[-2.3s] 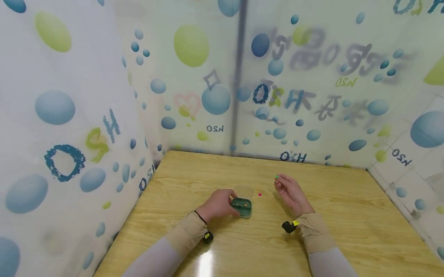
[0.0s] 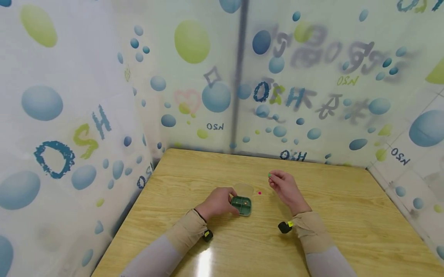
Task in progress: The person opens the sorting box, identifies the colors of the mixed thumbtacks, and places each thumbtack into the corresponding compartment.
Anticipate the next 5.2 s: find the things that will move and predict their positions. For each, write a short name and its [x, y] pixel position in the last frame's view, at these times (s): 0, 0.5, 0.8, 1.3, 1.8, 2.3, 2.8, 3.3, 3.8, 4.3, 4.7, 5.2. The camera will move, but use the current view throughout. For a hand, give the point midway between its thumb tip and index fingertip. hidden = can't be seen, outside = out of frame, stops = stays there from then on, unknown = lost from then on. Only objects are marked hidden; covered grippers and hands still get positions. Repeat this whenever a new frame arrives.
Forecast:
green thumbtack: [271, 176] [258, 183] [250, 188] hidden hidden hidden hidden hidden hidden hidden hidden hidden
right hand: [267, 174] [254, 183] [247, 189] [238, 198] [235, 203] [235, 204] [235, 202] [243, 194] [254, 188] [256, 193] [257, 197] [257, 201]

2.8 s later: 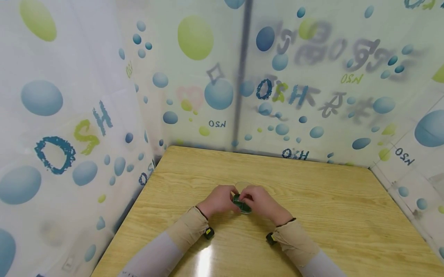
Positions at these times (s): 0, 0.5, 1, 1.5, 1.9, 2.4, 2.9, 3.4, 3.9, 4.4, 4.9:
right hand: [237, 200] [245, 192] [256, 186] [258, 191] [258, 196] [258, 199] [258, 198] stops

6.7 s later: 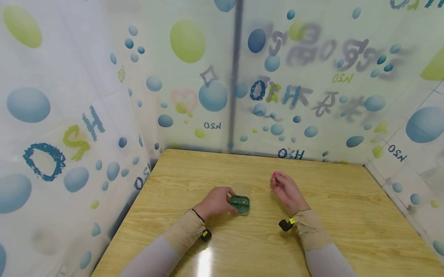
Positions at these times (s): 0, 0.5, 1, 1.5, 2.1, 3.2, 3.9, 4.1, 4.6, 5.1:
pink thumbtack: [276, 174] [286, 173] [291, 174] [284, 172] [263, 180] [243, 201] [241, 203] stops
left hand: [233, 205] [233, 206] [233, 205] [233, 205] [232, 205] [232, 204] [232, 204] [232, 204] [231, 204] [231, 195]
right hand: [272, 174] [284, 172] [288, 173] [282, 171] [259, 180] [240, 202] [238, 204] [238, 204] [247, 201] [246, 194]

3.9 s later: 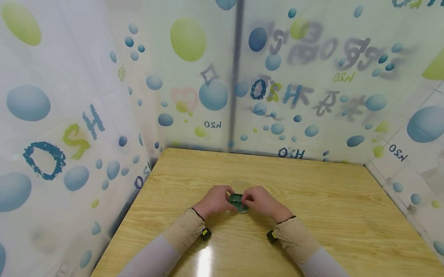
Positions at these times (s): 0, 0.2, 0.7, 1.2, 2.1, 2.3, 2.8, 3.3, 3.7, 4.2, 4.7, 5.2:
left hand: [232, 204] [232, 204] [232, 203] [231, 194] [228, 189] [228, 189] [228, 188] [231, 194] [231, 199] stops
right hand: [238, 204] [238, 203] [247, 201] [247, 194] [245, 190] [244, 188] [245, 188] [242, 192] [240, 199] stops

